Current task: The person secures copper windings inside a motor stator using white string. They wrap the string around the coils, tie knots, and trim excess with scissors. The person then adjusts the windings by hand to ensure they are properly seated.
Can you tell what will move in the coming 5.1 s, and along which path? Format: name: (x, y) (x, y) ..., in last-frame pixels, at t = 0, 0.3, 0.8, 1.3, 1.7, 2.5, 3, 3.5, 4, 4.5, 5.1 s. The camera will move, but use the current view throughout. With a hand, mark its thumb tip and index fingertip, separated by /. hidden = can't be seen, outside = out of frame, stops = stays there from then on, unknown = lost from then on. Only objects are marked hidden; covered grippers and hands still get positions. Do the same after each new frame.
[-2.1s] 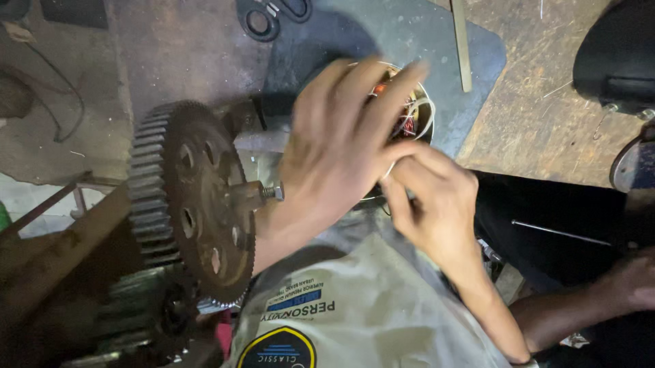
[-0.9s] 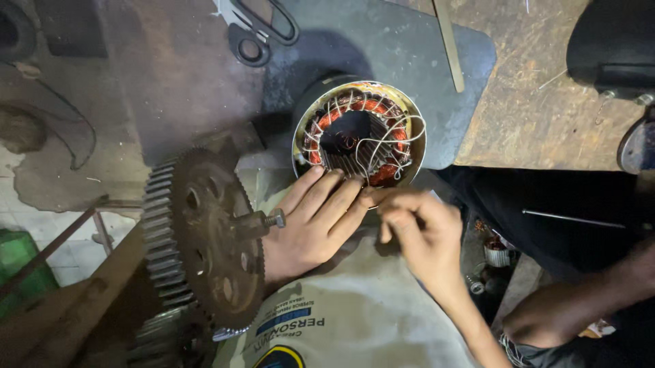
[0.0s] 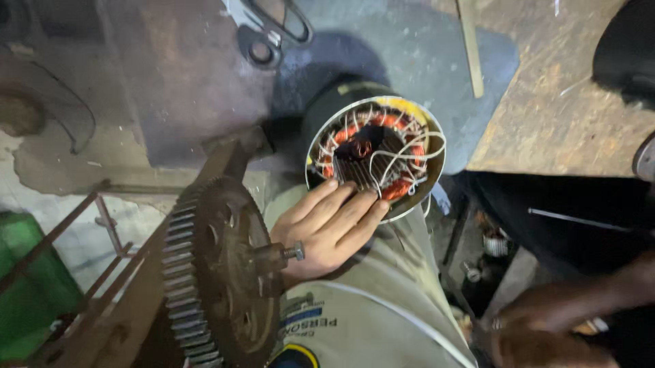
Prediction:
motor stator with copper windings: (375, 155) (374, 159) (367, 155) (374, 157) (372, 155) (371, 150) (374, 152) (373, 148) (362, 127) (359, 137) (363, 134)
white string: (402, 160) (401, 165) (395, 159) (399, 164) (398, 164) (442, 262) (392, 221) (392, 219) (355, 161) (379, 198) (427, 209)
flat wooden stick: (471, 48) (471, 48) (471, 48) (471, 48) (471, 48) (471, 48) (471, 48) (471, 48) (471, 48) (471, 48) outside
left hand: (367, 223)/(381, 200) (361, 233)/(381, 205) (362, 215)/(373, 199) (367, 221)/(376, 201) (362, 217)/(374, 200) (368, 215)/(382, 187) (362, 223)/(382, 200) (360, 216)/(382, 205) (380, 207)/(368, 170) (364, 213)/(367, 189) (427, 189)/(457, 176)
right hand: (452, 254)/(445, 247) (396, 245)/(399, 237) (426, 258)/(424, 253) (377, 237)/(379, 229) (402, 234)/(390, 226) (541, 303)/(533, 299) (395, 249)/(388, 242) (411, 291)/(430, 291) (365, 154)/(375, 170) (397, 155)/(390, 175) (480, 51)/(493, 35)

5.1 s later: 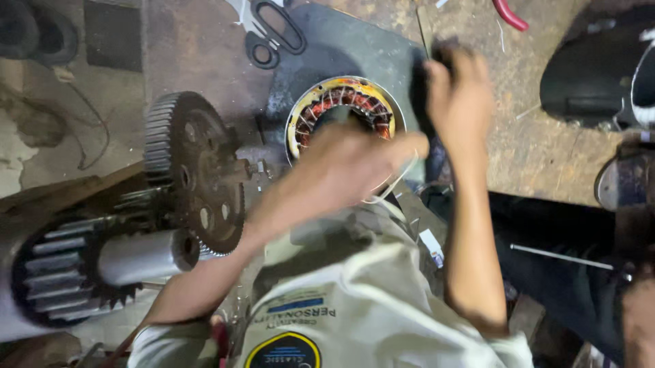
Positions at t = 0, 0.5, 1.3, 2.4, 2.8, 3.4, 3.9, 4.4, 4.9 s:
motor stator with copper windings: (345, 128) (353, 145) (356, 126) (376, 136) stops
white string: (394, 184) (383, 90) (393, 97) (442, 119) (455, 167) (473, 236) (438, 227) (458, 245) (367, 218)
flat wooden stick: (424, 36) (488, 179) (418, 188) (422, 100) stops
left hand: (393, 166)/(416, 154) (379, 125)/(398, 103) (375, 122)/(394, 108) (429, 108)/(454, 98) (407, 129)/(445, 119) (416, 238)/(444, 218) (427, 237)/(441, 203) (406, 230)/(402, 221) (384, 268)/(385, 255)
right hand: (437, 71)/(446, 60) (559, 180)/(561, 145) (483, 162)/(457, 148) (478, 186)/(496, 161) (432, 256)/(465, 207) (505, 252)/(505, 250) (457, 222)/(475, 215) (485, 227)/(499, 228) (403, 177)/(405, 170)

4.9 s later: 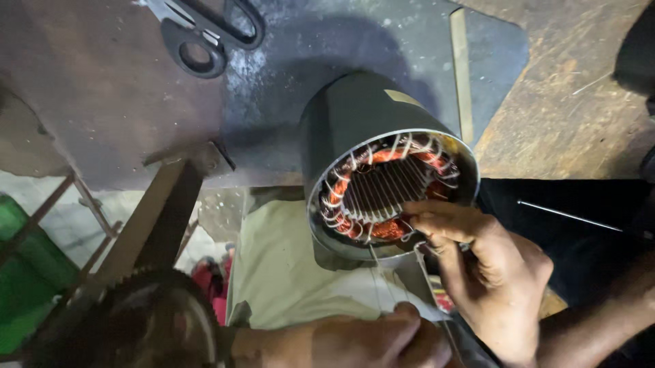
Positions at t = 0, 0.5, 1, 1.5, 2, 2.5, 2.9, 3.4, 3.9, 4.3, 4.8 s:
white string: (379, 274) (409, 262) (406, 257) (410, 257) (403, 268) (408, 277) (386, 261) (434, 275) (461, 359) outside outside
right hand: (434, 226)/(437, 220) (407, 226)/(404, 206) (410, 217)/(411, 204) (409, 213)/(411, 200) (418, 247)/(395, 202) (414, 237)/(388, 199) (431, 242)/(394, 204) (441, 234)/(439, 218) (481, 336)/(491, 322) outside/(548, 345) (644, 344)/(635, 315)

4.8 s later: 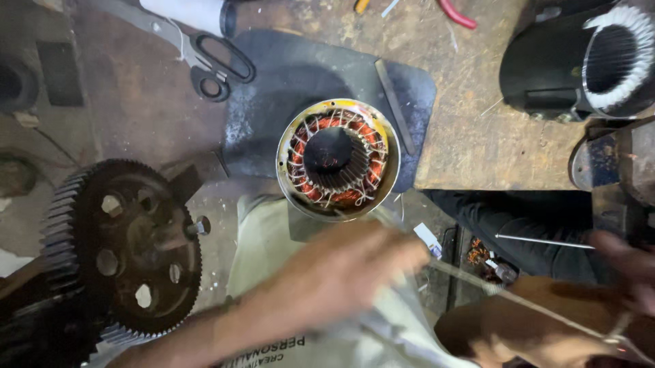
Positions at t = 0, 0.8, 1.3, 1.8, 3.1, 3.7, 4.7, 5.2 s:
white string: (512, 297) (383, 239) (371, 228) (367, 226) (362, 225) (362, 229) (353, 203) (384, 208)
left hand: (410, 275)/(415, 258) (368, 266)/(385, 245) (373, 236)/(392, 214) (375, 232)/(394, 213) (365, 244)/(378, 227) (374, 270)/(361, 252) (368, 236)/(383, 213) (376, 202)/(400, 188)
right hand: (568, 275)/(556, 254) (393, 225)/(383, 205) (389, 225)/(377, 205) (379, 223)/(362, 199) (393, 210)/(367, 193) (392, 205)/(364, 183) (377, 197)/(359, 178) (380, 202)/(367, 184)

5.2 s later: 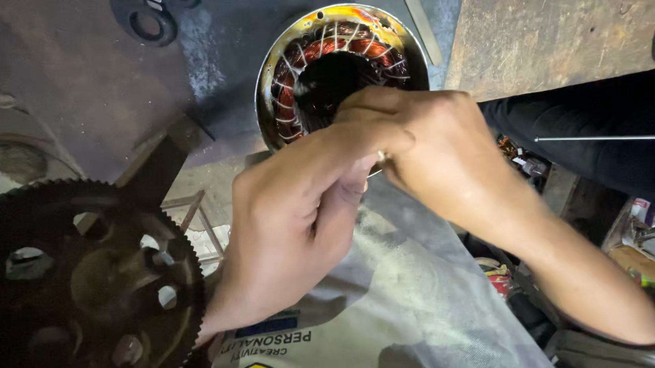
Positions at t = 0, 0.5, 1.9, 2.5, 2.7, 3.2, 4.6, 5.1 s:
motor stator with copper windings: (342, 87) (342, 87) (337, 94) (328, 88) (336, 90) (329, 111) (329, 94) (322, 90)
white string: (380, 157) (375, 144) (335, 108) (332, 107) (334, 106) (444, 214) (362, 165) (350, 135)
left hand: (364, 155)/(395, 127) (365, 127)/(382, 106) (321, 190)/(339, 153) (319, 193)/(335, 149) (321, 191)/(338, 148) (326, 185)/(339, 138) (341, 173)/(346, 151) (350, 189)/(335, 130)
right hand: (375, 146)/(353, 125) (364, 180)/(373, 157) (356, 135)/(356, 123) (416, 181)/(408, 172) (357, 212)/(358, 193) (590, 224)/(580, 235) (442, 176)/(445, 214) (364, 86)/(373, 119)

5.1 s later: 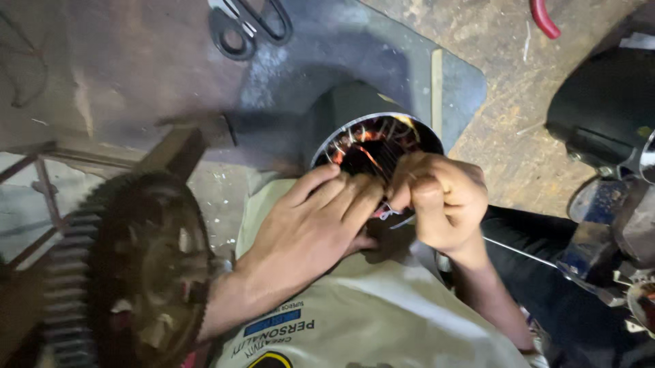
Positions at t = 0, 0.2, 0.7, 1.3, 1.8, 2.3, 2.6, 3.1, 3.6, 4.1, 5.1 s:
motor stator with copper windings: (375, 158) (372, 161) (361, 158) stops
white string: (389, 204) (386, 210) (446, 263) (427, 273) (427, 264) (419, 283) (406, 248) (378, 238) (378, 240) (352, 227) (360, 229)
left hand: (365, 240)/(371, 191) (354, 222)/(371, 181) (381, 266)/(401, 244) (397, 266)/(413, 225) (397, 260)/(400, 241) (391, 248)/(385, 241) (386, 305)/(389, 292) (380, 288)/(402, 273) (384, 287)/(406, 265) (387, 295)/(404, 272) (393, 296)/(415, 276)
right hand: (420, 181)/(406, 197) (454, 198)/(425, 217) (496, 286)/(510, 262) (459, 243)/(466, 239) (426, 248)/(439, 239) (453, 275)/(471, 259) (444, 219)/(454, 210) (407, 226)/(379, 189) (390, 218)/(361, 190) (389, 200)/(356, 180) (395, 211)/(365, 182)

